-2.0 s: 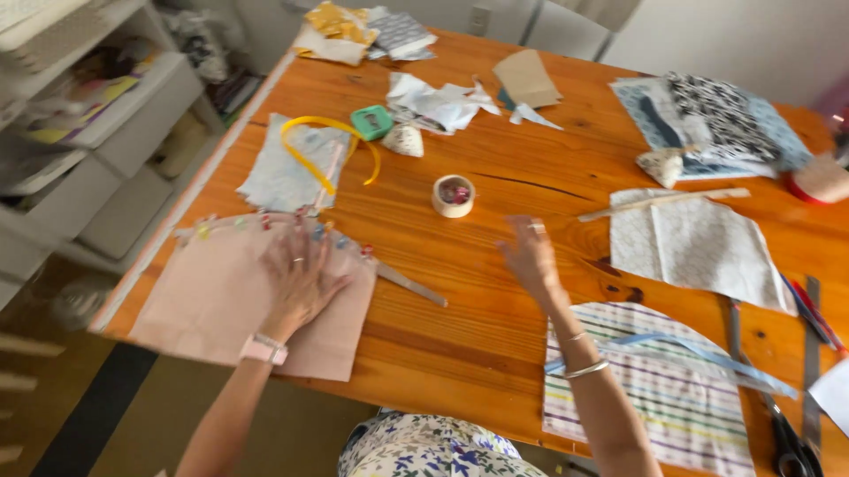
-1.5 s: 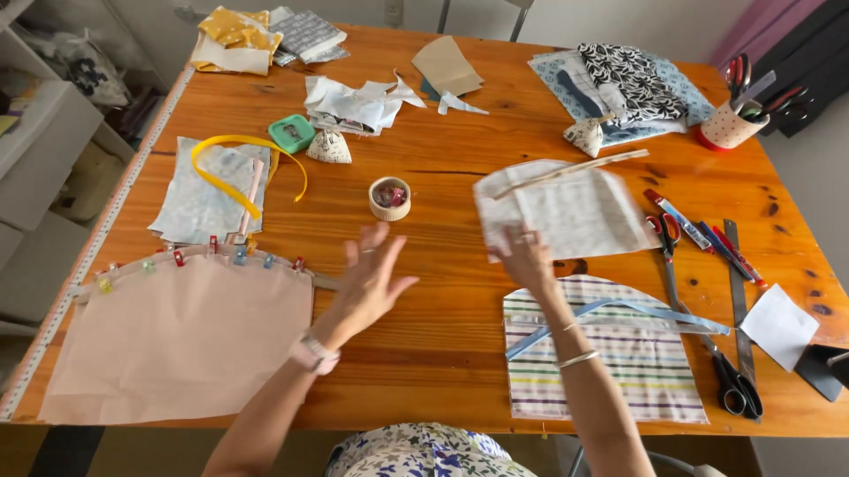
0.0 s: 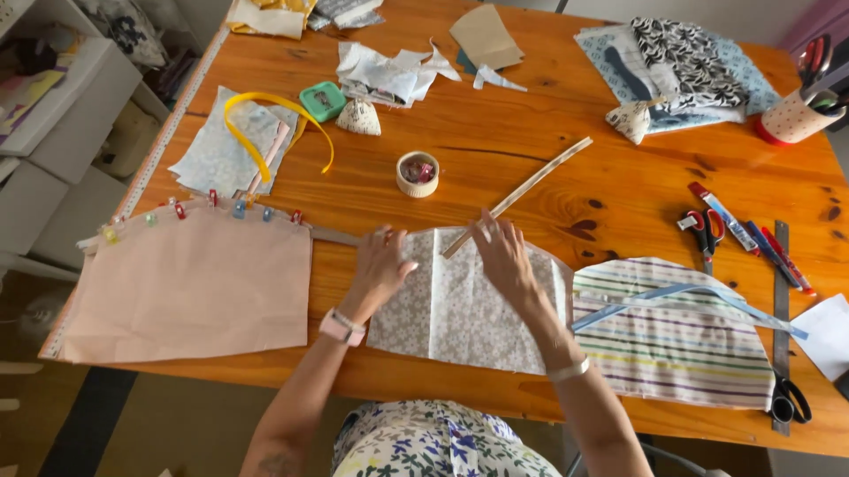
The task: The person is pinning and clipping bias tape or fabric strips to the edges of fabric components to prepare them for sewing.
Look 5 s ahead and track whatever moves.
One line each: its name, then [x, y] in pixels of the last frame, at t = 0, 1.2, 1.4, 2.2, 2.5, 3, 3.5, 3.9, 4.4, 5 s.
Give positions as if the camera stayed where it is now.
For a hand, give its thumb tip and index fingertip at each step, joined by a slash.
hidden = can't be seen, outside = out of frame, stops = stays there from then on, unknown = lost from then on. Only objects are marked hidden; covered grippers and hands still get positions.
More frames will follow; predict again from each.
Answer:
grey floral fabric panel: [467, 299] [459, 298] [459, 298] [459, 298] [459, 298] [456, 300] [450, 315] stops
beige trim strip: [520, 193] [457, 222] [458, 263] [491, 264] [508, 259] [499, 265] [495, 260] [493, 255] [485, 251] [480, 245]
left hand: [418, 267]/[405, 234] [385, 222]/[385, 213] [404, 229]/[408, 223] [407, 262]/[408, 272] [413, 246]/[410, 244] [394, 269]/[375, 240] [398, 255]/[399, 239] [403, 250]/[400, 234] [404, 246]/[405, 237] [397, 247]/[393, 239]
right hand: [484, 244]/[471, 224] [546, 225]/[543, 210] [515, 258]/[514, 226] [573, 232]/[614, 224] [418, 248]/[416, 246] [423, 251]/[420, 252] [415, 245]/[414, 241] [407, 244]/[409, 242] [405, 243]/[407, 239] [401, 171]/[403, 167]

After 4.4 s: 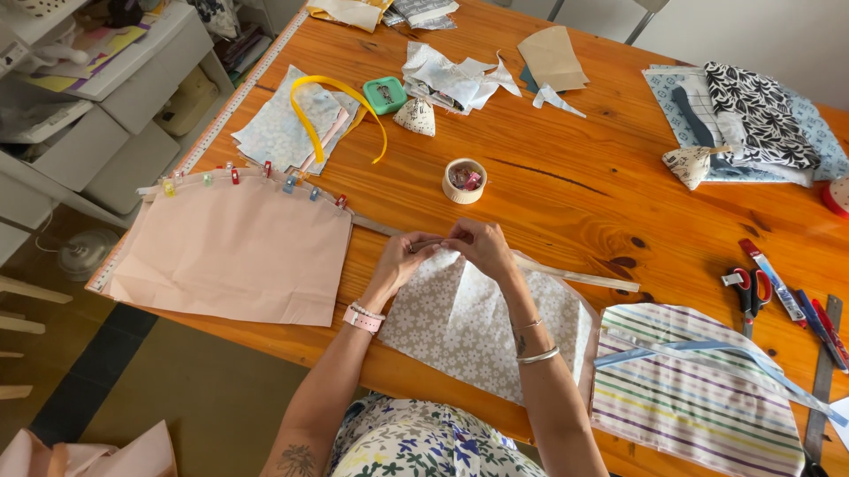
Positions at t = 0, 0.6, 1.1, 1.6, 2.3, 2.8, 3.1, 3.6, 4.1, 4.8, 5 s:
grey floral fabric panel: [480, 322] [481, 319] [477, 322] [483, 325] [482, 322] [460, 320] stops
beige trim strip: [533, 266] [531, 259] [527, 258] [539, 259] [543, 257] [525, 237] [506, 239] [496, 239] [491, 242] [488, 243] [484, 240]
clear sewing clip: hidden hidden [441, 211] [441, 235] [437, 232] hidden hidden hidden hidden hidden hidden
pink sewing clip: hidden hidden hidden hidden hidden hidden hidden [473, 180] [451, 225] [447, 239] [441, 237]
left hand: [445, 247]/[447, 238] [438, 247]/[435, 239] [438, 246]/[437, 240] [440, 246]/[431, 240] [438, 242]/[425, 238] [436, 245]/[433, 241] [442, 244]/[439, 245] [444, 243]/[444, 243] [447, 252]/[445, 247] [443, 251]/[439, 249] [444, 248]/[435, 250]
right hand: [446, 245]/[449, 241] [451, 174]/[453, 171] [441, 211]/[428, 210] [443, 232]/[438, 218] [446, 249]/[442, 219] [462, 250]/[461, 239] [465, 249]/[463, 239] [475, 185]/[480, 174] [455, 226]/[457, 218] [443, 245]/[435, 211] [467, 245]/[462, 235]

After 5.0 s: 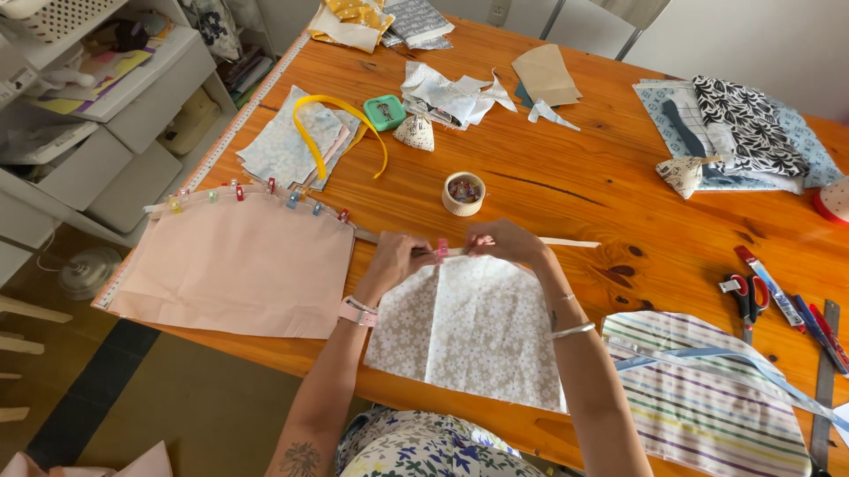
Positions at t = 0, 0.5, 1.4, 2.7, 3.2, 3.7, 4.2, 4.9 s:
left hand: [445, 258]/[436, 260] [442, 256]/[437, 245] [459, 254]/[462, 251] [466, 254]/[465, 245] [469, 257]/[465, 228] [467, 256]/[466, 219] [471, 263]/[471, 231] [471, 252]/[472, 252]
right hand: [467, 255]/[462, 245] [475, 254]/[474, 250] [480, 224]/[478, 218] [468, 242]/[462, 230] [481, 249]/[477, 241] [462, 241]/[460, 235] [479, 256]/[477, 241] [487, 252]/[493, 248]

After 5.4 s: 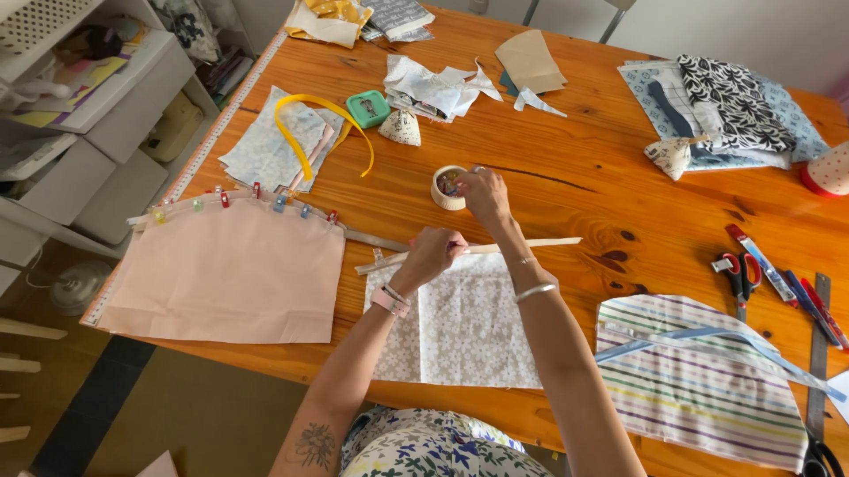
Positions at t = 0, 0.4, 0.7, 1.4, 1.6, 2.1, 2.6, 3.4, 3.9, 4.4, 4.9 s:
beige trim strip: [472, 249] [471, 245] [470, 245] [472, 246] [470, 246] [468, 248] [466, 246] [470, 244] [464, 242] [458, 244] [455, 243]
right hand: [461, 186]/[456, 185] [451, 193]/[441, 194] [450, 204]/[442, 193] [470, 217]/[471, 218] [472, 227]/[473, 229] [465, 235]/[466, 232] [465, 235]/[466, 232] [487, 251]/[490, 245] [484, 250]/[487, 245] [479, 221]/[479, 216] [445, 188]/[444, 185]

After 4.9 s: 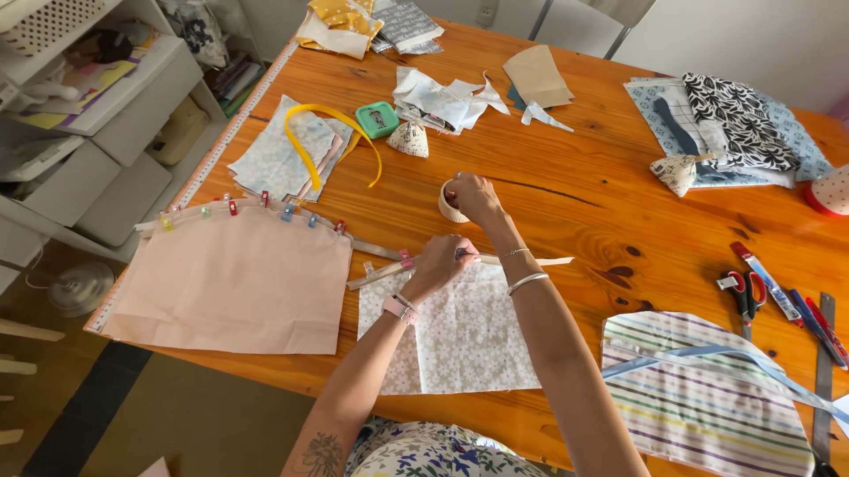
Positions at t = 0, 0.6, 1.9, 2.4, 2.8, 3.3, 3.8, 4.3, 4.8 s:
red sewing clip: hidden hidden [506, 232] [490, 257] [484, 259] [474, 250] [473, 249] hidden hidden
lilac sewing clip: hidden hidden hidden [500, 243] [496, 243] [526, 233] [524, 234] [505, 234] [497, 260]
right hand: [451, 200]/[450, 197] [457, 204]/[454, 197] [503, 227]/[494, 225] [491, 260]/[489, 246] [485, 265]/[480, 242] [509, 267]/[507, 259] [515, 263]/[512, 255] [504, 231]/[502, 231] [503, 254]/[499, 248]

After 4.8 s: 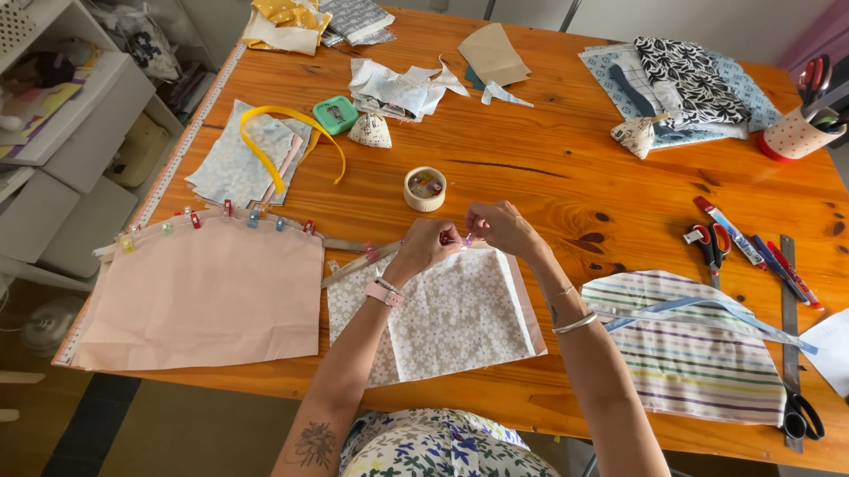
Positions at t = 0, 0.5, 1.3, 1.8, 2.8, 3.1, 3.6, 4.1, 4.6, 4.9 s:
grey floral fabric panel: [430, 311] [426, 312] [422, 308] [423, 305] [428, 306] [431, 309] [432, 307] [434, 307] [460, 307] [449, 296]
beige trim strip: [427, 241] [423, 240] [421, 234] [416, 233] [419, 235] [426, 237] [427, 235] [431, 236] [446, 235] [446, 235]
plain pink lining fabric: [532, 318] [532, 318] [532, 318] [532, 318] [532, 318] [532, 318] [532, 318] [544, 328] [591, 293] [544, 272]
lilac sewing clip: [468, 240] [462, 240] [457, 229] hidden hidden hidden hidden hidden [483, 231] hidden
clear sewing clip: hidden hidden hidden hidden [456, 195] [495, 229] [501, 234] [506, 234] [506, 234] hidden
left hand: [460, 246]/[456, 242] [454, 246]/[454, 240] [484, 246]/[478, 240] [487, 239]/[485, 237] [487, 241]/[488, 238] [492, 248]/[491, 244] [493, 242]/[491, 241] [491, 245]/[491, 242] [517, 306]/[479, 247] [481, 296]/[486, 253]
right hand: [473, 233]/[468, 228] [484, 249]/[487, 242] [489, 245]/[498, 244] [495, 243]/[505, 239] [454, 198]/[463, 184] [495, 236]/[504, 220] [500, 239]/[506, 216] [515, 280]/[517, 273] [606, 307]/[635, 273] [627, 220]/[636, 236]

